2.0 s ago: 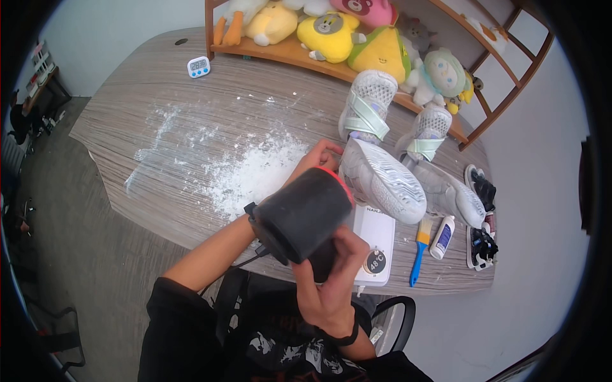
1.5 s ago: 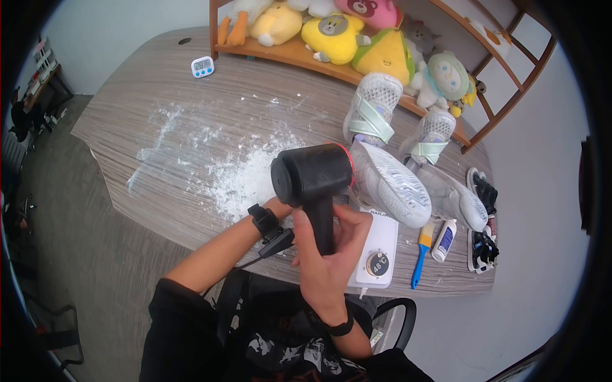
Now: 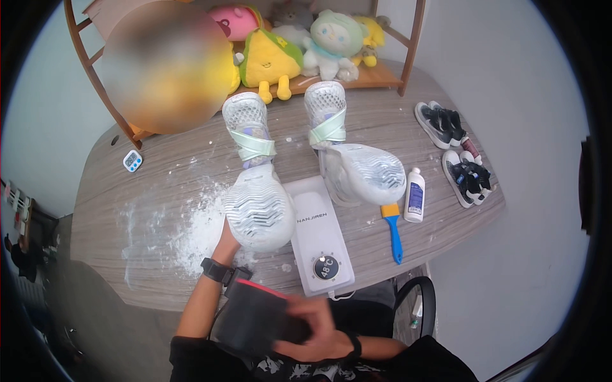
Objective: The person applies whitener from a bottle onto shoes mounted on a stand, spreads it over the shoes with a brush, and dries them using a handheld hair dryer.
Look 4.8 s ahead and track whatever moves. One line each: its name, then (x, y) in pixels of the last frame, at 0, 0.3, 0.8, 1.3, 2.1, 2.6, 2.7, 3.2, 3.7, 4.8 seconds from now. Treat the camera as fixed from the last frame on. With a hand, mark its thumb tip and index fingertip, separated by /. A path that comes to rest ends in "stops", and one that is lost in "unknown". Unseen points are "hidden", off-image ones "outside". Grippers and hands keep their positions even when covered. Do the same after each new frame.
black hair dryer with red ring: (254, 320) (463, 278) (377, 90) (365, 124) (361, 126) (375, 111) (374, 112) (376, 118) (369, 124) (365, 130)
left hand: (267, 204)/(261, 183) (264, 209)/(256, 184) (262, 210)/(255, 189) (271, 211)/(265, 190) (277, 194)/(273, 172) (261, 232)/(258, 208) (262, 233)/(259, 209) (268, 234)/(268, 211) (272, 236)/(273, 213) (274, 236)/(275, 213)
right hand: (268, 339)/(287, 307) (427, 305)/(423, 254) (384, 117)/(377, 94) (369, 147)/(366, 123) (374, 145)/(363, 124) (384, 130)/(370, 115) (383, 130)/(369, 115) (373, 135)/(364, 141) (365, 142)/(356, 137) (359, 149)/(351, 140)

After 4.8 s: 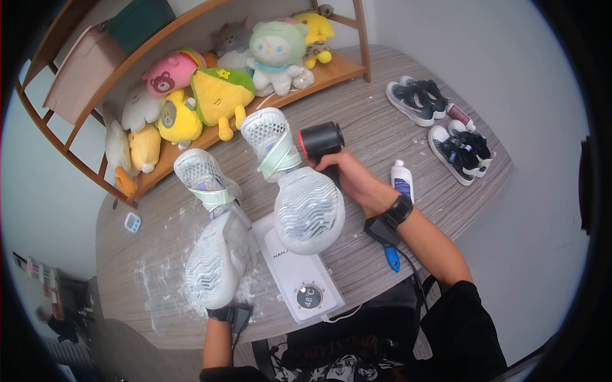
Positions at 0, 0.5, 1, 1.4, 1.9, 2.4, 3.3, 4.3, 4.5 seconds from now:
black hair dryer with red ring: (322, 142) (318, 139) (317, 135) (318, 134) (274, 115) (215, 166) (215, 176) (224, 163) (226, 167)
left hand: (261, 270)/(257, 249) (257, 268)/(252, 247) (257, 268)/(253, 248) (257, 265)/(252, 246) (242, 239)/(234, 223) (233, 235)/(236, 225) (235, 236)/(236, 223) (223, 260)/(237, 249) (225, 260)/(240, 249)
right hand: (319, 166)/(311, 157) (315, 155)/(311, 162) (330, 127)/(310, 159) (341, 126)/(312, 154) (276, 119)/(293, 129) (206, 187)/(237, 149) (210, 198)/(242, 160) (248, 179)/(236, 155) (251, 183)/(241, 159)

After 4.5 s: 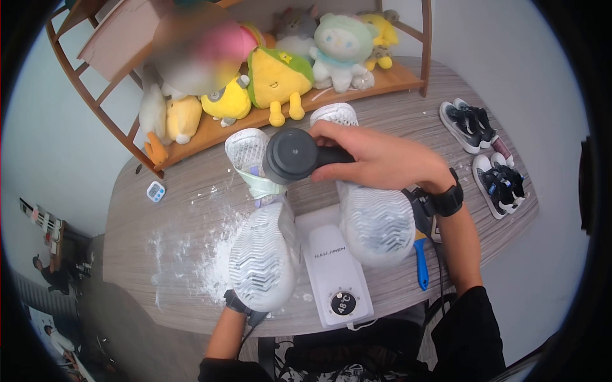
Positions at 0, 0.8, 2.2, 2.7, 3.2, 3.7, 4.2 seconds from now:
black hair dryer with red ring: (294, 156) (281, 148) (270, 159) (238, 179) (201, 174) (186, 189) (191, 215)
left hand: (252, 249)/(270, 240) (265, 249)/(274, 231) (276, 226)/(278, 211) (270, 226)/(274, 214) (269, 226)/(274, 217) (267, 223)/(273, 217) (249, 218)/(263, 212)
right hand: (320, 179)/(311, 150) (305, 176)/(293, 143) (304, 185)/(285, 144) (272, 194)/(252, 153) (222, 187)/(219, 154) (197, 191)/(201, 163) (200, 211)/(208, 190)

